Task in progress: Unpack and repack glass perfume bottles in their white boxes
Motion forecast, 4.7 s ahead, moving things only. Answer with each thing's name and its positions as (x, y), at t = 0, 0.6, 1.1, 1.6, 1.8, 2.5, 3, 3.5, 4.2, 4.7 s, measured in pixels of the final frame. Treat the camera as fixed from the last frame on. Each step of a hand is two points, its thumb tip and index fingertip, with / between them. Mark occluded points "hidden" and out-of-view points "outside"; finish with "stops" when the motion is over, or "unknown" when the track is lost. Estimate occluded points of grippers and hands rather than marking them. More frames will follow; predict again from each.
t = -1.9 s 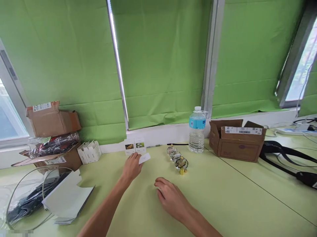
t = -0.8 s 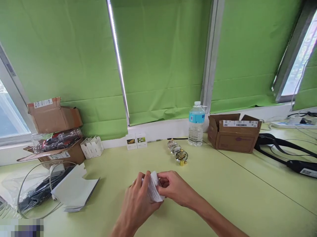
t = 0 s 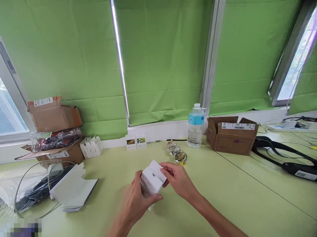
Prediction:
white perfume box with white flower picture: (152, 180) (152, 183) (149, 182) (149, 182) (149, 180) (151, 182) (152, 183) (152, 183) (148, 178) (147, 176)
left hand: (157, 195)/(146, 176) (149, 185)/(144, 170) (146, 186)/(144, 175) (146, 185)/(139, 174) (145, 188)/(142, 176) (139, 191)/(143, 179) (140, 192)/(143, 179) (140, 192)/(143, 180) (136, 186)/(138, 175) (138, 185)/(142, 172)
right hand: (161, 169)/(155, 168) (160, 171)/(154, 172) (157, 179)/(154, 175) (159, 174)/(158, 174) (158, 179)/(150, 179) (157, 183)/(155, 184) (158, 187)/(154, 183) (157, 187)/(153, 183) (160, 180)/(160, 182) (162, 176)/(161, 180)

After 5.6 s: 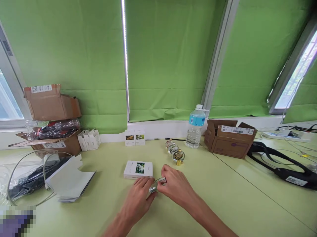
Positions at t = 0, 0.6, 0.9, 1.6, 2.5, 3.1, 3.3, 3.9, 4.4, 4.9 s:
round glass perfume bottle: (153, 188) (152, 188) (151, 183) stops
silver perfume cap: (161, 180) (161, 176) (165, 171) (164, 190) stops
left hand: (155, 192)/(158, 183) (154, 191)/(157, 181) (148, 186)/(149, 177) (147, 186)/(148, 179) (147, 186)/(150, 180) (147, 186)/(151, 180) (148, 187)/(151, 180) (151, 187)/(154, 177) (151, 187)/(154, 180) (151, 187)/(154, 182)
right hand: (163, 180)/(165, 184) (159, 178)/(159, 176) (164, 173)/(163, 172) (157, 174)/(155, 171) (149, 174)/(147, 175) (150, 173)/(147, 176) (150, 175)/(149, 175) (150, 173)/(150, 178) stops

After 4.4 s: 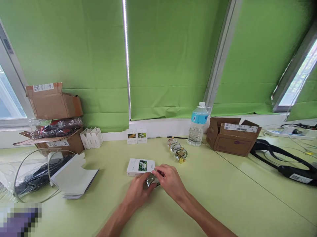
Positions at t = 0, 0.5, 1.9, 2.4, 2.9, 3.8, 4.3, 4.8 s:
round glass perfume bottle: (152, 181) (152, 181) (152, 178) (152, 178) (148, 170) (189, 156) (185, 159) (188, 161)
small silver spray nozzle: hidden hidden (161, 183) hidden hidden (158, 195) stops
left hand: (155, 185)/(157, 178) (155, 185)/(157, 179) (153, 182)/(152, 176) (152, 181)/(152, 176) (151, 176)/(146, 171) (153, 176)/(151, 180) stops
right hand: (154, 170)/(154, 177) (154, 170)/(155, 178) (164, 185)/(163, 192) (160, 197)/(158, 201) (155, 184)/(155, 161) (187, 162)/(193, 152) (184, 167)/(190, 157) (190, 154)/(190, 159)

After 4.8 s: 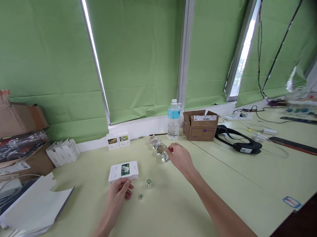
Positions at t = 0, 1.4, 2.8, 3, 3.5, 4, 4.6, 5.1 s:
small silver spray nozzle: (141, 197) (141, 197) (171, 154) hidden hidden hidden (170, 164) (170, 164)
left hand: (132, 179)/(131, 183) (133, 180)/(132, 183) (133, 180)/(132, 184) (132, 181)/(132, 184) (133, 181)/(132, 184) (133, 180)/(132, 185) (125, 184)/(119, 171) (120, 181)/(120, 172)
right hand: (167, 149)/(168, 153) (173, 161)/(168, 158) (174, 155)/(171, 155) (179, 161)/(174, 161) (177, 162)/(172, 163) (163, 160)/(165, 164) (140, 175)/(137, 172) (144, 173)/(135, 167)

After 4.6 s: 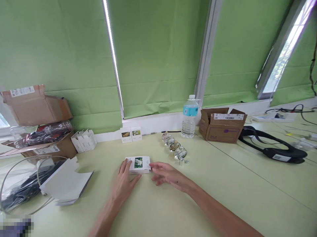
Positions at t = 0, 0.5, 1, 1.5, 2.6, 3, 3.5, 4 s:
white perfume box with white flower picture: (138, 165) (139, 164) (147, 170) (147, 171) (134, 173) (127, 174) stops
white cardboard insert: hidden hidden (156, 155) (174, 138) (145, 169) (138, 165) (139, 162) (91, 154)
left hand: (138, 175)/(132, 162) (134, 172)/(134, 164) (142, 171)/(144, 168) (141, 169)/(142, 168) (136, 167)/(139, 169) (128, 162)/(113, 156) (141, 170)/(130, 155) (88, 163)/(86, 154)
right hand: (153, 169)/(149, 166) (159, 168)/(150, 161) (161, 159)/(158, 157) (186, 139)/(182, 137) (160, 160)/(156, 159) (154, 169)/(152, 169) (156, 167)/(152, 156) (153, 171)/(148, 172)

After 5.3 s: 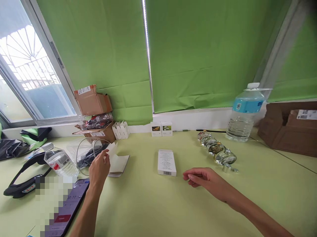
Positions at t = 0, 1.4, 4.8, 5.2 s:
white perfume box with white flower picture: (166, 163) (182, 164) hidden hidden
white perfume box with orange picture: (156, 130) (156, 130) (188, 178) (179, 174)
left hand: (108, 156)/(110, 151) (168, 162)/(165, 161) (193, 188)/(186, 164) (184, 187)/(172, 161)
right hand: (189, 175)/(184, 177) (192, 196)/(177, 186) (195, 199)/(179, 171) (192, 180)/(179, 177)

